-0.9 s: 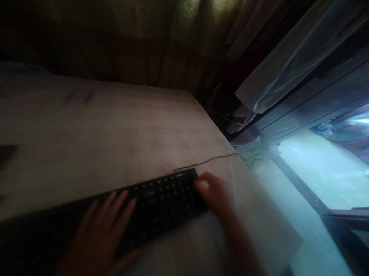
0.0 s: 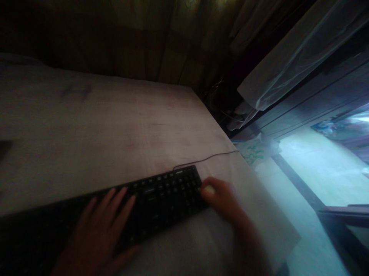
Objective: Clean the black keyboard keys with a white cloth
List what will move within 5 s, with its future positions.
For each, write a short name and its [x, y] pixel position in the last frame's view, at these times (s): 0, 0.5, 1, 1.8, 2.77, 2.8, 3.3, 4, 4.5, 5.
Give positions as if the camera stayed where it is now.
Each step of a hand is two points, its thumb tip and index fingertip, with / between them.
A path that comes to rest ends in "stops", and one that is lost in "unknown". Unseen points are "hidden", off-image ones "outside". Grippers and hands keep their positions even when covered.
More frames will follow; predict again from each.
small white cloth: [209, 190] [212, 196] [215, 203] [186, 210] [169, 212] [169, 212] [168, 212] [167, 213] [164, 214] [168, 192]
left hand: [138, 241]/[135, 199] [137, 240]/[135, 198] [138, 240]/[135, 199] [172, 220]/[176, 202] [168, 213]/[166, 212] [168, 213]/[167, 211] [164, 213]/[164, 224] [167, 211]/[168, 218] [162, 210]/[160, 225] [140, 202]/[140, 208]
right hand: [203, 190]/[200, 191] [206, 197]/[202, 198] [210, 205]/[207, 209] [178, 212]/[179, 210] [172, 215]/[168, 219] [172, 214]/[168, 217] [170, 218]/[163, 213] [172, 212]/[168, 223] [170, 213]/[167, 221] [173, 191]/[169, 198]

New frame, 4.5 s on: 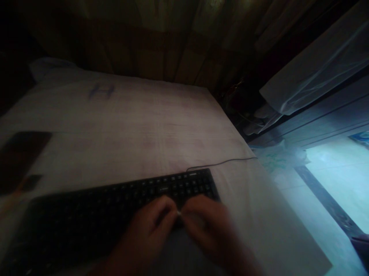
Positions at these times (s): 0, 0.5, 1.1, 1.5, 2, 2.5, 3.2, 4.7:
small white cloth: [180, 213] [182, 192] [176, 190] [183, 188] [192, 187] [200, 185] hidden [171, 206]
left hand: [178, 209]/[175, 223] [157, 198]/[156, 204] [146, 185]/[147, 178] [146, 186]/[147, 179] [146, 186]/[147, 178] [146, 186]/[147, 178] [145, 186]/[147, 178] [169, 205]/[169, 212]
right hand: [185, 213]/[182, 220] [188, 192]/[183, 198] [182, 190]/[178, 195] [190, 189]/[185, 193] [199, 188]/[195, 192] [206, 186]/[202, 190] [214, 183]/[211, 187] [178, 205]/[173, 212]

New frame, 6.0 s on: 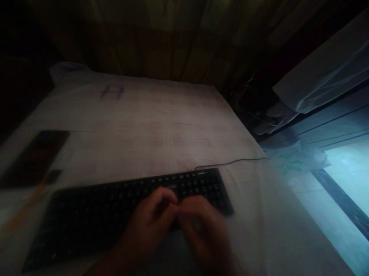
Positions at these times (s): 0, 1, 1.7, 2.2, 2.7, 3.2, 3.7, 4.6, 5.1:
small white cloth: hidden [186, 212] [182, 213] [194, 200] [186, 199] [199, 195] [212, 195] [227, 193] [232, 192]
left hand: [179, 205]/[175, 211] [179, 199]/[169, 221] [182, 201]/[172, 228] [146, 204]/[148, 196] [152, 204]/[154, 184] [153, 205]/[154, 183] [154, 205]/[154, 183] stops
right hand: [181, 213]/[177, 218] [179, 212]/[176, 210] [185, 213]/[180, 219] [197, 199]/[192, 205] [191, 198]/[186, 206] [204, 194]/[199, 199] [214, 192]/[209, 194] [227, 189]/[222, 190] [232, 189]/[227, 190]

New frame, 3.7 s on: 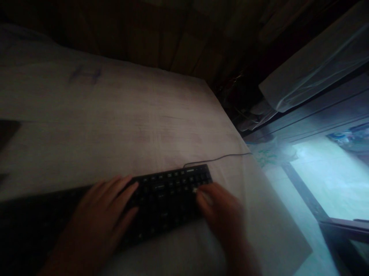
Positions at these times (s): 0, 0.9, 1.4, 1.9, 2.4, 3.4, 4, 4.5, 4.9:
small white cloth: [201, 194] [215, 190] [220, 189] [225, 190] [199, 199] [214, 190] [208, 185] [209, 189] [211, 193]
right hand: [203, 190]/[198, 193] [215, 186]/[210, 187] [220, 186]/[215, 187] [224, 186]/[219, 187] [201, 196]/[194, 199] [215, 186]/[210, 187] [210, 183]/[204, 182] [210, 188]/[204, 190] [212, 192]/[206, 194]

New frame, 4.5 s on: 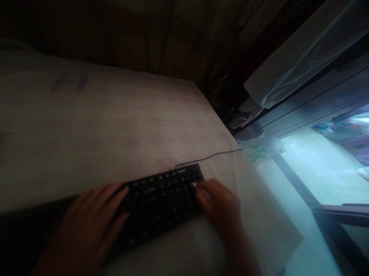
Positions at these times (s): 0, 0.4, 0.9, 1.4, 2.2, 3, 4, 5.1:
small white cloth: [200, 189] [203, 192] [204, 196] [214, 190] [196, 193] [168, 221] [178, 262] [212, 229]
left hand: [126, 221]/[127, 191] [126, 219]/[128, 190] [127, 219]/[128, 191] [126, 220]/[127, 191] [126, 220]/[128, 191] [165, 236]/[166, 205] [166, 244]/[162, 267] [190, 237]/[183, 253]
right hand: [202, 188]/[196, 189] [203, 191]/[198, 193] [204, 194]/[200, 197] [212, 186]/[207, 188] [197, 192]/[192, 197] [177, 222]/[172, 227] [168, 264]/[160, 258] [209, 226]/[203, 226]

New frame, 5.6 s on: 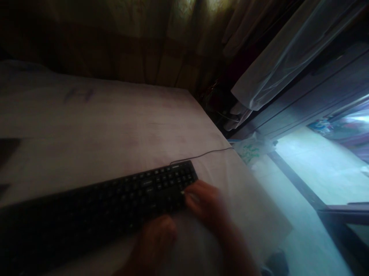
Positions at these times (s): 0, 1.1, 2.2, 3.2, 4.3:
small white cloth: [189, 195] [199, 188] [200, 188] [195, 196] [187, 198]
right hand: [189, 194]/[184, 196] [200, 186]/[196, 189] [202, 185]/[199, 188] [199, 195]/[195, 198] [192, 198]/[189, 203]

